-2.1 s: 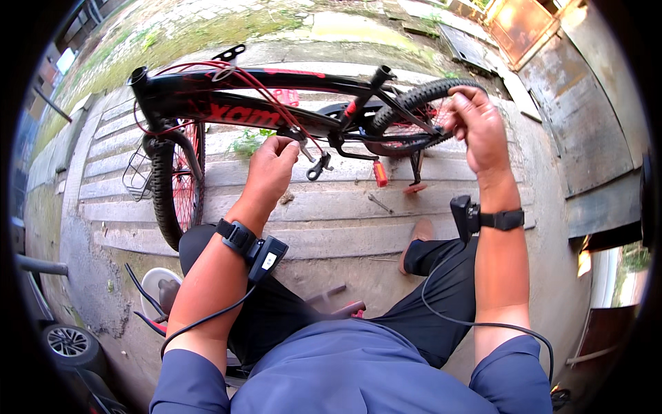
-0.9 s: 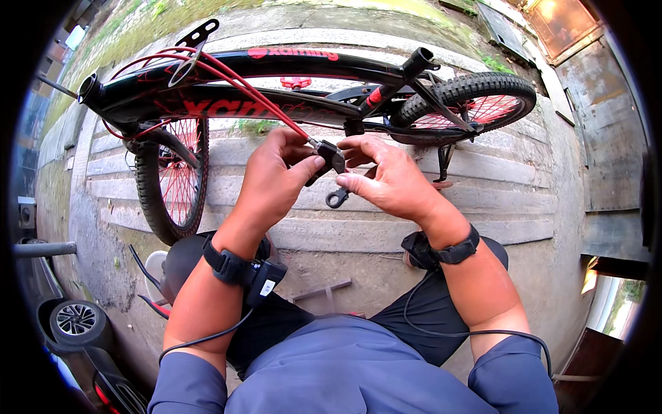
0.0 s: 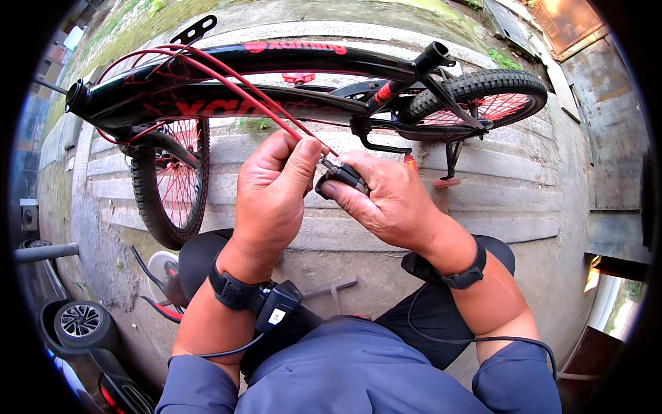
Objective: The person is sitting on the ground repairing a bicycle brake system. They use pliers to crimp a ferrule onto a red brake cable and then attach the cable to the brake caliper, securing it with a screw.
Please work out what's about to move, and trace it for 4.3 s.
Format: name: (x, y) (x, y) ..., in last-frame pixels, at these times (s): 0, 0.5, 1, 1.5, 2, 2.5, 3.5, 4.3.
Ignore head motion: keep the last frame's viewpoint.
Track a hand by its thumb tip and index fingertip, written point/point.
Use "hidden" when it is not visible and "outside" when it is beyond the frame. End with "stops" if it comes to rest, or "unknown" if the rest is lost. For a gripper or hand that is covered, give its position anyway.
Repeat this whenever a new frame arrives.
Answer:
black and silver brake lever: (344, 177) (355, 186) (355, 183) (356, 180) (359, 180) (370, 179) (337, 184) (348, 180)
red brake cable: (228, 83) (211, 77) (218, 80) (220, 77) (220, 76) (227, 76) (221, 75) (228, 73)
left hand: (310, 140)/(323, 149) (275, 119)/(293, 132) (308, 141)/(303, 126) (331, 166)/(314, 120) (329, 168)/(311, 109) (320, 162)/(306, 105) (301, 161)/(288, 103) (313, 165)/(303, 108)
right hand: (327, 191)/(333, 175) (341, 196)/(344, 189) (339, 193)/(345, 185) (340, 193)/(341, 179) (344, 194)/(340, 189) (354, 191)/(355, 194) (340, 186)/(331, 206) (340, 200)/(338, 185)

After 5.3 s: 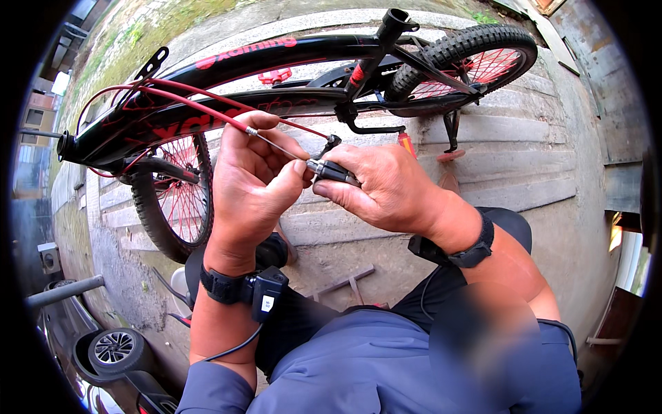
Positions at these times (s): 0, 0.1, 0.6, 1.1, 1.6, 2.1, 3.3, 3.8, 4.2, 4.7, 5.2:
black and silver brake lever: (335, 173) (336, 176) (342, 178) (345, 175) (337, 170) (339, 166) (342, 180) (351, 181) (354, 183) (357, 188) (362, 185)
red brake cable: (184, 100) (183, 104) (187, 104) (190, 106) (193, 107) (191, 101) (187, 104) (191, 107) (192, 108) stops
left hand: (299, 164)/(274, 115) (299, 168)/(275, 117) (306, 177)/(281, 115) (295, 168)/(284, 157) (306, 168)/(303, 153) (299, 167)/(306, 153) (291, 176)/(302, 170) (307, 180)/(315, 169) (304, 184)/(308, 174) (310, 190)/(311, 182) (312, 188)/(318, 177)
right hand: (321, 192)/(338, 179) (324, 197)/(339, 183) (327, 198)/(337, 192) (329, 195)/(340, 191) (331, 179)/(331, 155) (344, 178)/(339, 146) (344, 197)/(331, 165) (345, 200)/(336, 175) (347, 207)/(338, 187) (353, 220)/(344, 197) (356, 211)/(348, 189)

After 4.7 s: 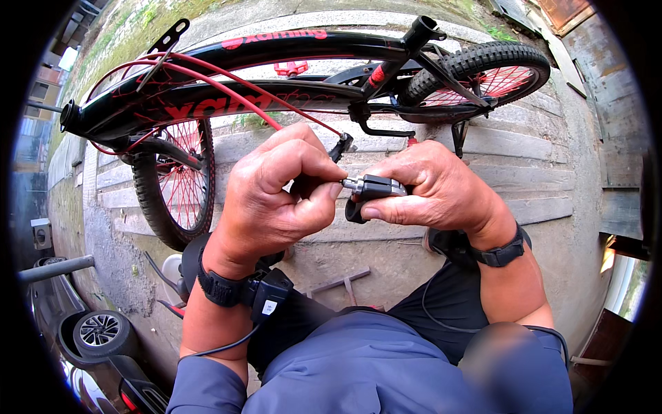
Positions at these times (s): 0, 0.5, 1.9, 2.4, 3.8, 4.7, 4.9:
black and silver brake lever: (376, 187) (381, 185) (369, 175) (369, 174) (361, 198) (366, 200) (371, 201)
red brake cable: (217, 86) (221, 87) (213, 90) (210, 87) (205, 87) (237, 91) (240, 92)
left hand: (329, 185)/(333, 177) (331, 183)/(339, 172) (328, 169)/(331, 164) (332, 164)/(332, 154) (321, 159)/(330, 147) (351, 200)/(363, 188) (354, 204)/(360, 194)
right hand: (370, 219)/(362, 196) (373, 211)/(366, 188) (390, 185)/(367, 171) (385, 197)/(364, 167) (352, 250)/(345, 221) (357, 214)/(363, 187) (362, 211)/(368, 188)

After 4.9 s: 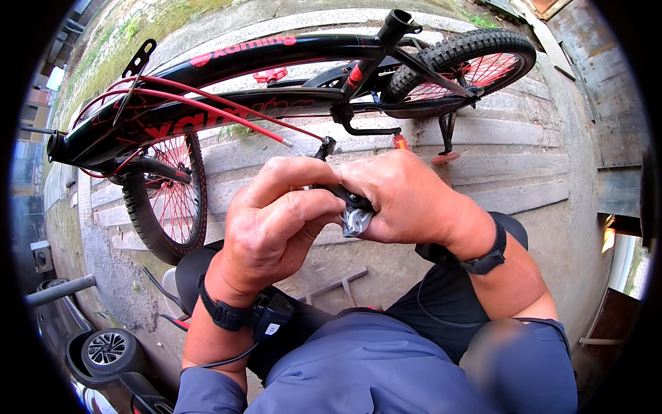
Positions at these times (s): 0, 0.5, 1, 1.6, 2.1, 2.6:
right hand: (345, 217)/(349, 193) (354, 212)/(357, 193) (346, 220)/(350, 203) (343, 230)/(350, 205) (346, 256)/(357, 213) (353, 200)/(341, 211)

